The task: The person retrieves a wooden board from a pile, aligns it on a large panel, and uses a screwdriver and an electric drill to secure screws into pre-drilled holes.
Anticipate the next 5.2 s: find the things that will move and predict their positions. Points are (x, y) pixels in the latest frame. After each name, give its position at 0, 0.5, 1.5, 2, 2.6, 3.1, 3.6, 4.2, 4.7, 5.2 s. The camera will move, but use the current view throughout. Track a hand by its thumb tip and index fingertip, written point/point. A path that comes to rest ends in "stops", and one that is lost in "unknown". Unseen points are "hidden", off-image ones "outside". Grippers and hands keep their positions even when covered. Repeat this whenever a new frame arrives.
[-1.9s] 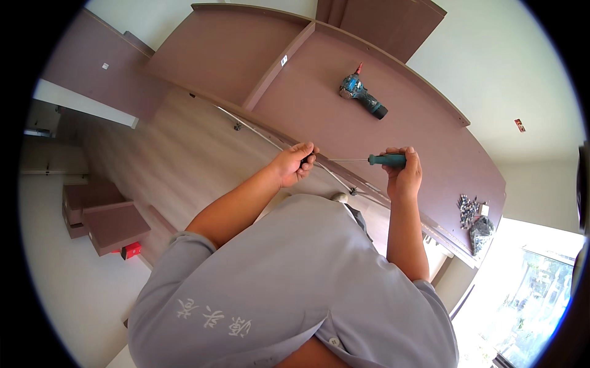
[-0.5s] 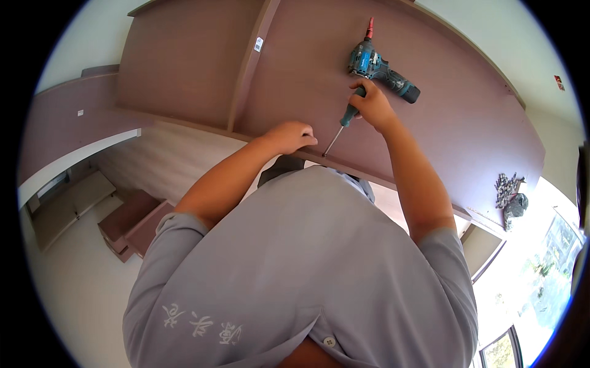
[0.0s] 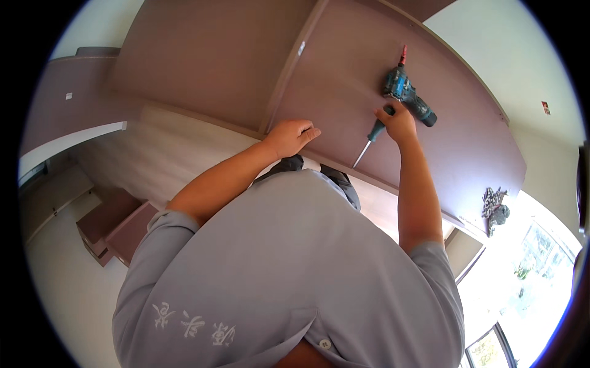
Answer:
green-handled screwdriver: (374, 134) (372, 130) (441, 145) (451, 123) (433, 99) (413, 75) (405, 68) (397, 58) (402, 55) (399, 47)
blue cordless drill with red bit: (406, 93) (406, 93) (401, 91) (407, 152) stops
handful of small dark cam lock fittings: hidden hidden (314, 112) (382, 93) (377, 78) hidden hidden hidden hidden hidden
left hand: (316, 132)/(305, 137) (246, 131)/(251, 133) (324, 95)/(331, 101) (387, 77)/(390, 88) (382, 61)/(384, 71) (394, 37)/(393, 45) (409, 33)/(408, 39) (326, 67)/(335, 67) (317, 100)/(319, 98) (320, 95)/(320, 93)
right hand: (378, 110)/(381, 107) (376, 105)/(378, 102) (412, 116)/(414, 104) (460, 117)/(460, 118) (445, 107)/(443, 103) (412, 96)/(419, 85) (397, 79)/(406, 76) (388, 66)/(395, 65) (398, 59)/(393, 62) (387, 47)/(388, 45)

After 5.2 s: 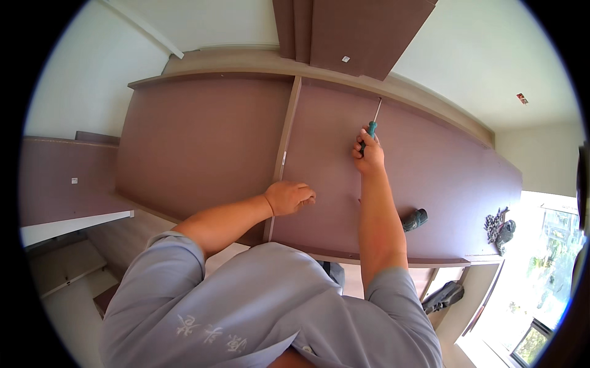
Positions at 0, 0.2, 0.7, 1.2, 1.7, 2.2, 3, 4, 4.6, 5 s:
green-handled screwdriver: (372, 129) (340, 166) (321, 260) (241, 178) (231, 112) (226, 110) (216, 102) (172, 233) (137, 166) (145, 114)
left hand: (310, 200)/(310, 198) (308, 177)/(308, 180) (294, 215)/(297, 221) (217, 146)/(220, 155) (237, 81)/(235, 89) (186, 161)/(187, 159) (189, 160)/(188, 158) (153, 194)/(155, 197) (131, 143)/(130, 149) (149, 89)/(147, 93)
right hand: (360, 133)/(361, 128) (335, 185)/(338, 173) (320, 275)/(326, 257) (249, 191)/(255, 180) (230, 121)/(230, 125) (224, 119)/(224, 121) (211, 103)/(210, 106) (170, 249)/(179, 237) (137, 175)/(141, 166) (140, 122)/(147, 119)

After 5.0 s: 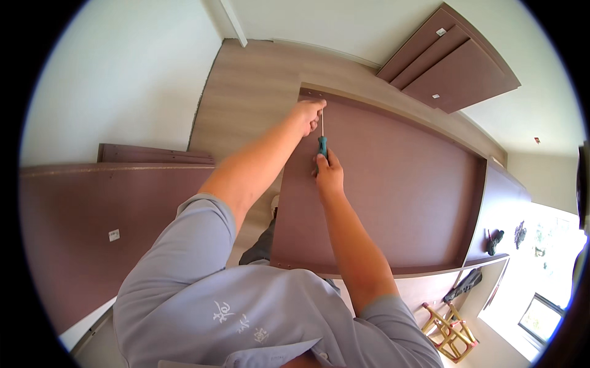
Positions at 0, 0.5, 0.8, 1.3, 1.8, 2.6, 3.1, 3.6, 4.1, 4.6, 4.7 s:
green-handled screwdriver: (323, 143) (316, 137) (321, 135) (329, 132) (338, 155) (396, 269) (400, 273) (394, 274) (396, 272) (380, 245) (369, 235)
handful of small dark cam lock fittings: hidden hidden hidden hidden hidden hidden (365, 257) (369, 259) (363, 255) (335, 255) (330, 252)
left hand: (326, 102)/(323, 108) (303, 132)/(307, 132) (296, 127)/(303, 131) (299, 127)/(305, 132) (268, 133)/(272, 137) (356, 245)/(362, 236) (365, 256)/(367, 246) (366, 259)/(368, 249) (364, 257)/(366, 248) (341, 262)/(337, 253) (334, 261)/(331, 252)
right hand: (320, 155)/(322, 150) (309, 150)/(321, 141) (316, 146)/(322, 139) (322, 138)/(321, 140) (327, 171)/(330, 168) (397, 283)/(397, 269) (402, 285)/(402, 271) (396, 287)/(395, 273) (401, 280)/(404, 270) (392, 240)/(396, 223) (380, 227)/(385, 209)

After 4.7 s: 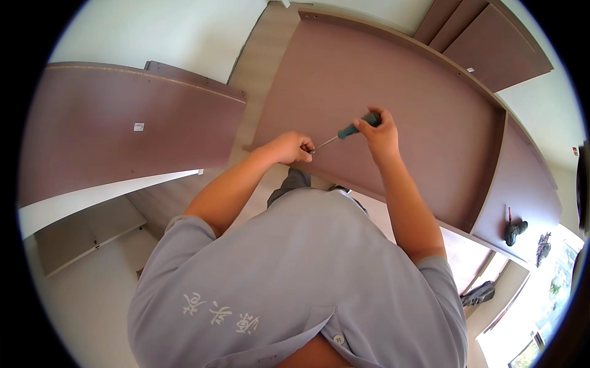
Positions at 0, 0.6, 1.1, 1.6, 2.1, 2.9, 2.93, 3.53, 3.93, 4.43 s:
green-handled screwdriver: (347, 132) (294, 120) (275, 115) (285, 121) (276, 128) (411, 142) (419, 145) (430, 169) (429, 174) (429, 177)
handful of small dark cam lock fittings: (308, 150) hidden hidden hidden hidden (358, 151) (366, 154) (408, 195) hidden hidden
left hand: (310, 160)/(310, 153) (259, 128)/(262, 126) (264, 129)/(268, 129) (264, 129)/(267, 128) (266, 131)/(269, 131) (356, 156)/(360, 146) (365, 160)/(368, 150) (407, 203)/(409, 196) (378, 190)/(374, 186) (358, 176)/(356, 178)
right hand: (356, 122)/(368, 111) (298, 104)/(305, 94) (279, 99)/(280, 93) (284, 101)/(295, 100) (271, 93)/(274, 97) (451, 118)/(443, 123) (456, 121)/(449, 126) (432, 150)/(436, 137) (428, 154)/(429, 144) (432, 157)/(432, 148)

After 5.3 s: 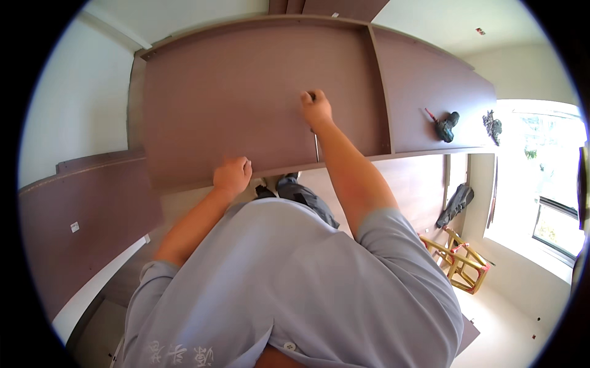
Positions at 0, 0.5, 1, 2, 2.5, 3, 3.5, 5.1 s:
green-handled screwdriver: (315, 135) (404, 202) (408, 253) hidden hidden hidden hidden (485, 176)
left hand: (248, 164)/(244, 168) (273, 178)/(268, 168) (415, 158)/(409, 151) (484, 140)/(483, 140) (490, 119)/(488, 117) (488, 128)/(488, 122) (488, 118)/(487, 119) (454, 168)/(454, 167)
right hand: (307, 94)/(311, 96) (418, 177)/(414, 180) (415, 239)/(411, 242) (456, 226)/(453, 228) (479, 216)/(476, 218) (477, 215)/(473, 217) (487, 207)/(483, 209) (491, 163)/(491, 161)

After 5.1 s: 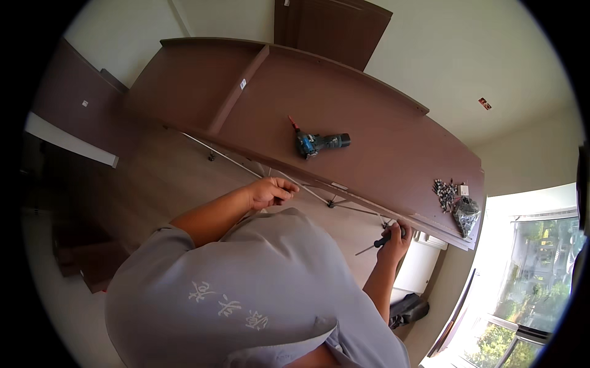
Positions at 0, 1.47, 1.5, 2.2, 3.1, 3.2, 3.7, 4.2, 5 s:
green-handled screwdriver: (379, 243) (378, 153) (381, 153) (401, 174) (402, 185) (397, 183) (357, 167) (292, 119) (208, 114)
left hand: (293, 187)/(297, 189) (339, 168)/(344, 169) (341, 168)/(345, 169) (372, 196)/(369, 197) (333, 181)/(331, 180) (334, 185)/(333, 183) (291, 184)/(289, 186) (199, 132)/(198, 137) (182, 106)/(180, 111)
right hand: (396, 224)/(398, 222) (398, 136)/(398, 138) (401, 137)/(401, 139) (413, 160)/(413, 158) (405, 168)/(406, 166) (399, 166)/(400, 163) (363, 149)/(363, 149) (298, 97)/(300, 99) (197, 114)/(198, 112)

